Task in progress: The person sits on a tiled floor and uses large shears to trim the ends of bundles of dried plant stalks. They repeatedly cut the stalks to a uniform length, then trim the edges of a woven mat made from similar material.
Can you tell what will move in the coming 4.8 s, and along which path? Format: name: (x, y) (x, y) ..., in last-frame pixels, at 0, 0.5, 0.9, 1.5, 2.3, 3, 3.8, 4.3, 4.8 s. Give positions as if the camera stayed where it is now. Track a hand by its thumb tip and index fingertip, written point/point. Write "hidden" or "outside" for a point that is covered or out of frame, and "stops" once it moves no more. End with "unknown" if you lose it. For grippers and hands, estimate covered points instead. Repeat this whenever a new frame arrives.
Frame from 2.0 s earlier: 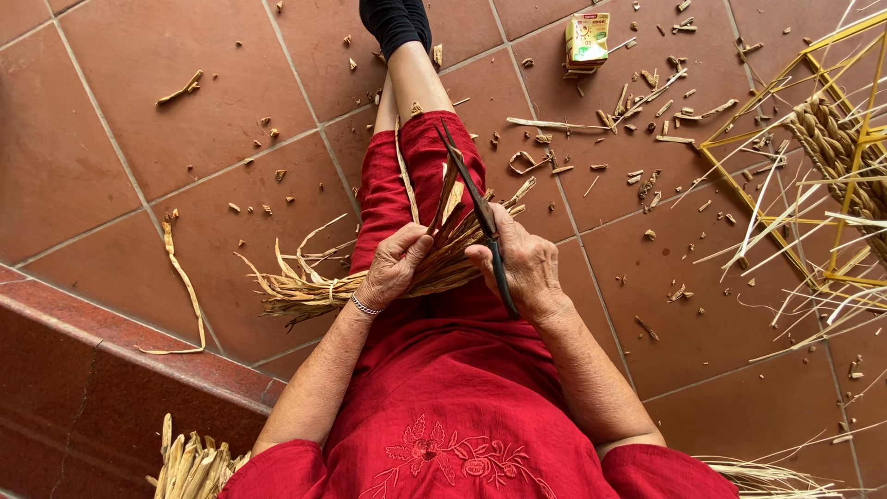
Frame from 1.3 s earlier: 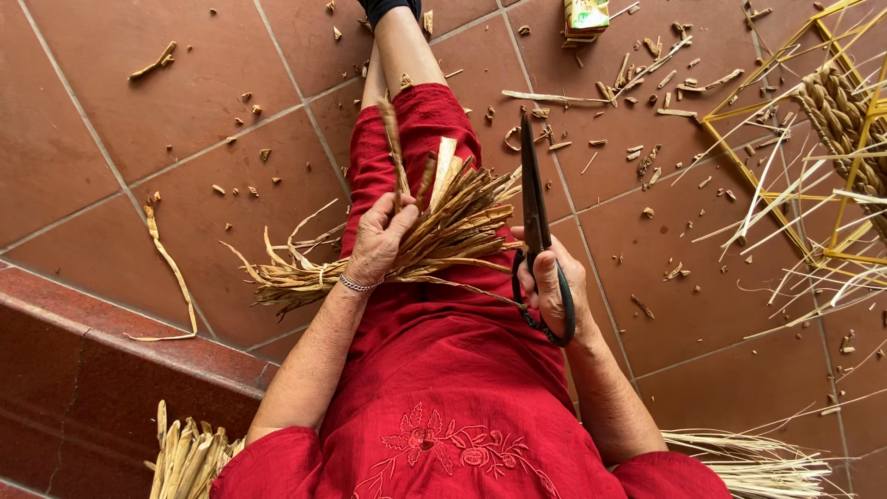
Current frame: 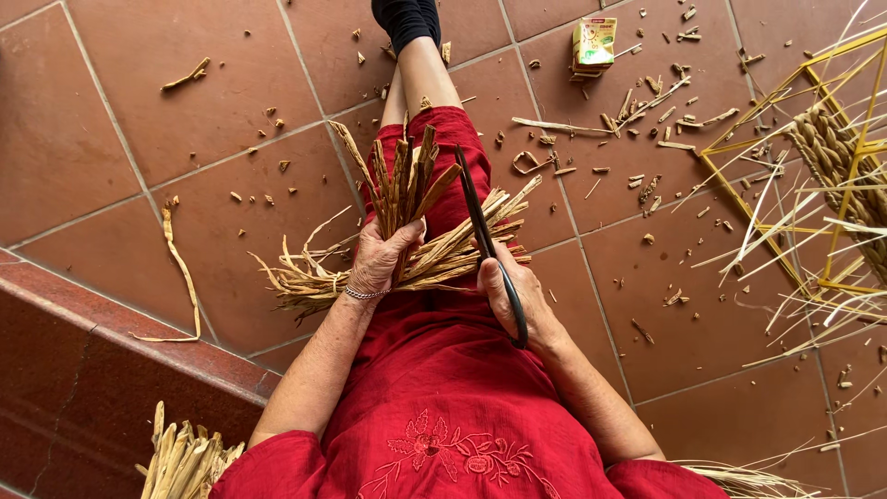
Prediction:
large black shears: (488, 247) (473, 234) (487, 228) (630, 253) (494, 266) (470, 242) (469, 235) (519, 219) (560, 226)
tied bundle of dried brown stalks: (395, 249) (396, 251) (396, 250) (412, 255) (389, 229) (385, 228) (395, 232) (373, 226) (405, 245)
left hand: (417, 225)/(418, 219) (418, 225)/(421, 225) (420, 223)/(423, 221) (428, 282)/(420, 234) (392, 227)/(397, 211) (391, 235)/(393, 217) (393, 243)/(400, 235) (387, 228)/(389, 210) (421, 274)/(407, 214)
right hand: (488, 261)/(477, 241) (476, 250)/(469, 229) (492, 240)/(470, 226) (669, 273)/(606, 232) (499, 284)/(479, 263) (474, 257)/(463, 262) (462, 249)/(464, 217) (529, 228)/(499, 217) (584, 234)/(540, 217)

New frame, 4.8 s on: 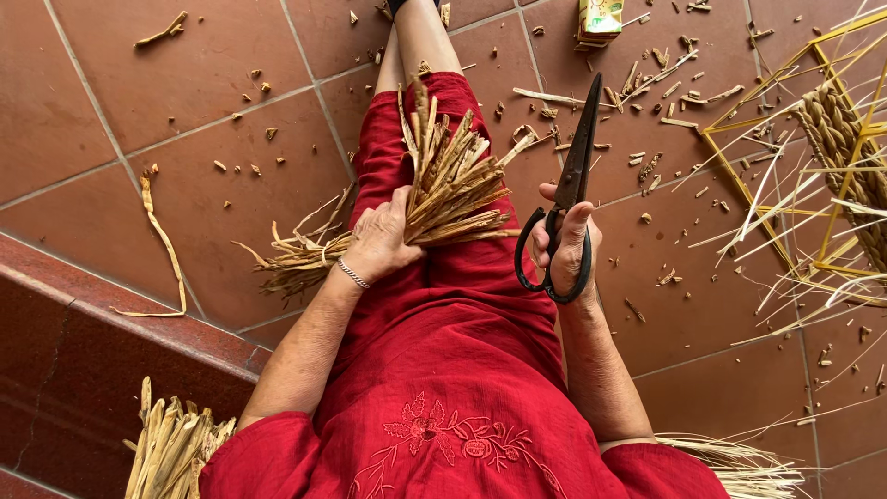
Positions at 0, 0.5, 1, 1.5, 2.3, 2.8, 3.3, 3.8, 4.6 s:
large black shears: (565, 201) (530, 210) (428, 195) (418, 134) (454, 153) (389, 146) (427, 117) (420, 108) (407, 110)
tied bundle of dried brown stalks: (402, 219) (308, 173) (295, 170) (321, 178) (291, 137) (303, 108) (10, 192) hidden hidden
single long dried stalk: (170, 251) (170, 251) (170, 251) (170, 251) (170, 251) (170, 251) (170, 251) (170, 251) (105, 201)
left hand: (419, 249)/(404, 186) (324, 181)/(324, 178) (310, 185)/(316, 182) (339, 213)/(342, 193) (318, 173)/(316, 145) (338, 161)/(332, 119) (48, 182)/(39, 166) unknown
right hand: (590, 209)/(543, 191) (557, 215)/(506, 201) (429, 184)/(404, 195) (385, 152)/(387, 125) (412, 201)/(421, 149) (360, 194)/(366, 153) (411, 141)/(407, 121) (407, 131)/(401, 114) (395, 132)/(393, 113)

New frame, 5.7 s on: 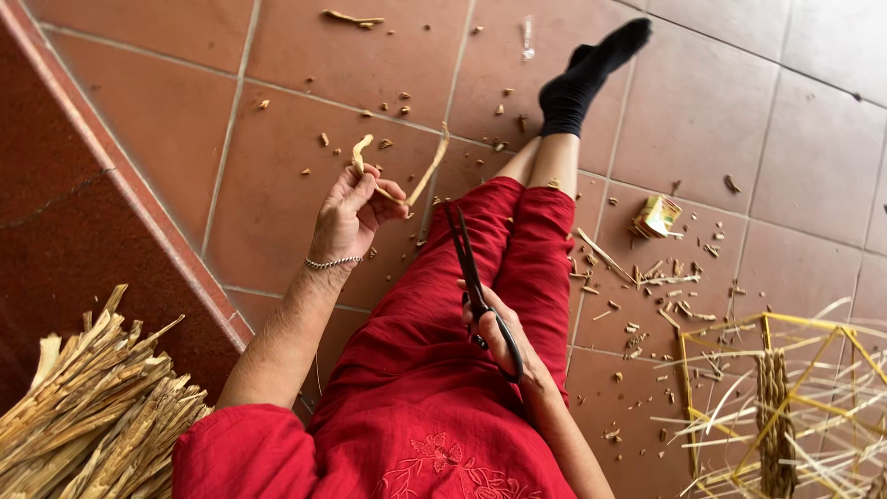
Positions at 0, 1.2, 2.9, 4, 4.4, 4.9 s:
large black shears: (477, 298) (544, 281) (491, 313) (589, 489) outside outside
single long dried stalk: (409, 198) (183, 299) hidden hidden hidden hidden
partly woven mat on yellow wire frame: (773, 409) (773, 409) (773, 409) (773, 409) (773, 409) outside
left hand: (366, 175)/(374, 173) (113, 341)/(136, 322) (265, 263)/(261, 233) (478, 277)/(494, 272) (545, 335)/(556, 331) (672, 377)/(665, 369)
right hand: (490, 317)/(464, 283) (562, 285)/(521, 276) (483, 315)/(473, 305) outside/(577, 470) outside outside

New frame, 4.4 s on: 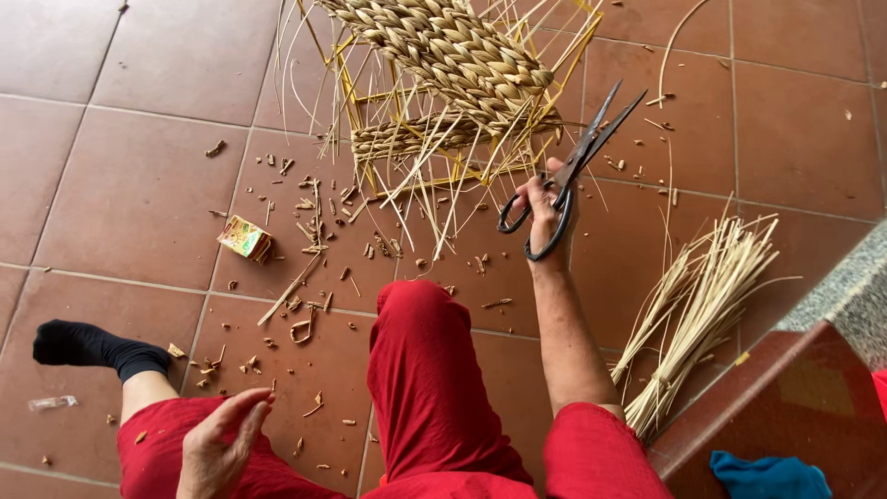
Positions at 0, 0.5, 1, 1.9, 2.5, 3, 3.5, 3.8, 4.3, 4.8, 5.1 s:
large black shears: (565, 176) (563, 129) (547, 121) (573, 281) (591, 299) (565, 287) (560, 282) (600, 290) (578, 310) (548, 284) (578, 277)
partly woven mat on yellow wire frame: (443, 69) (440, 57) (432, 53) (363, 226) (363, 228) (357, 228) (357, 228) (359, 231) (357, 231) (360, 231) (367, 228)
left hand: (261, 410)/(261, 391) (330, 228)/(334, 225) (366, 148)/(380, 163) (354, 383)/(350, 376) (489, 227)/(493, 209) (486, 214)/(500, 200) (482, 211)/(494, 201) (459, 206)/(465, 207) (499, 234)/(498, 245) (502, 233)/(498, 241) (443, 168)/(444, 168)
right hand: (535, 182)/(548, 163) (534, 131)/(555, 116) (516, 135)/(540, 115) (551, 296)/(567, 267) (561, 326)/(599, 287) (549, 311)/(580, 272) (545, 304)/(582, 268) (569, 318)/(606, 274) (558, 346)/(591, 294) (533, 314)/(559, 262) (554, 306)/(580, 257)

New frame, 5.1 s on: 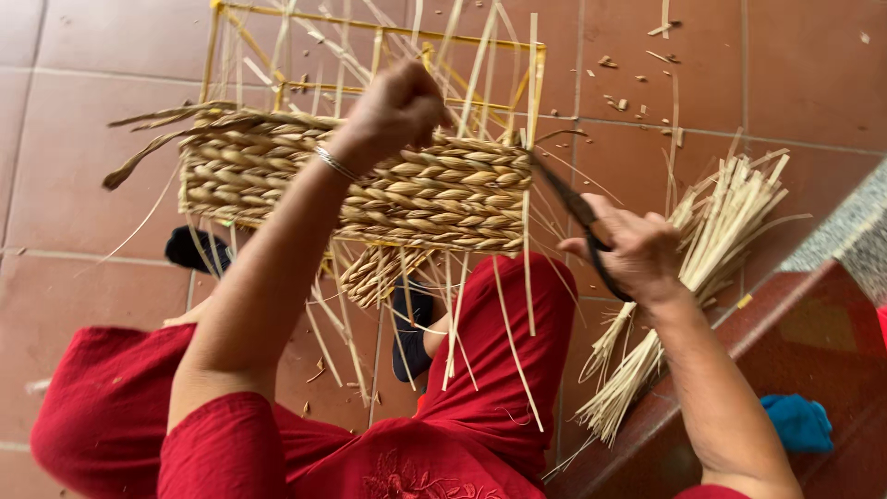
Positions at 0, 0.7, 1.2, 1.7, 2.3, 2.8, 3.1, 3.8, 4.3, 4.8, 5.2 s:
large black shears: (583, 216) (516, 175) (469, 172) (533, 160) (490, 162) (401, 143) (373, 136) (366, 127) (363, 121) (415, 122) (555, 129)
partly woven mat on yellow wire frame: (356, 177) (365, 170) (366, 168) (367, 171) (366, 157) (365, 147) (360, 148) (360, 146) (356, 145) (338, 148) (368, 152)
left hand: (434, 104)/(435, 104) (414, 116)/(407, 130) (406, 117)/(407, 128) (279, 156)/(295, 146) (275, 119)/(277, 126) (309, 94)/(308, 103) (308, 94)/(303, 106) (304, 91)/(306, 104) (311, 90)/(306, 96) (156, 61)/(134, 29) (226, 103)/(224, 104)
right hand: (559, 248)/(585, 195) (503, 220)/(525, 159) (464, 214)/(479, 149) (513, 198)/(530, 148) (474, 198)/(491, 134) (397, 186)/(412, 122) (376, 184)/(381, 114) (374, 177)/(375, 105) (369, 170)/(367, 95) (403, 162)/(407, 94) (532, 153)/(553, 130)

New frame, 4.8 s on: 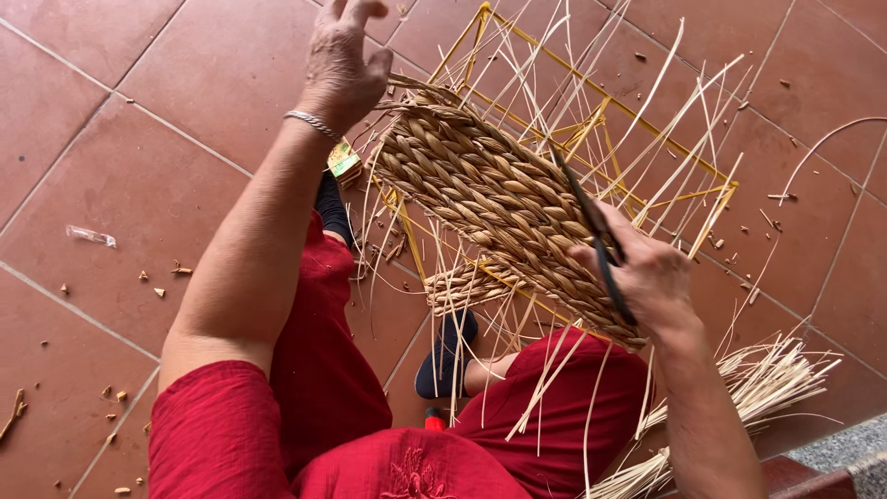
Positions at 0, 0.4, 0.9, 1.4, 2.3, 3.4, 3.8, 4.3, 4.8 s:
large black shears: (596, 229) (699, 288) (642, 283) (545, 215) (619, 245) (684, 332) (723, 325) (723, 281) (722, 240)
partly woven mat on yellow wire frame: (510, 211) (521, 218) (523, 229) (515, 219) (505, 214) (501, 233) (518, 214) (545, 238) (534, 248)
left hand: (389, 54)/(390, 22) (414, 109)/(406, 105) (460, 138)/(466, 138) (471, 136)/(467, 138) (390, 64)/(394, 80) (352, 130)/(361, 145) (340, 118)/(351, 138) (335, 211)/(351, 213) (381, 312)/(384, 309)
right hand: (569, 258)/(597, 199) (671, 299)/(690, 283) (609, 315)/(653, 270) (524, 257)/(560, 199) (602, 262)/(627, 224) (641, 348)/(673, 328) (678, 336)/(716, 316) unknown

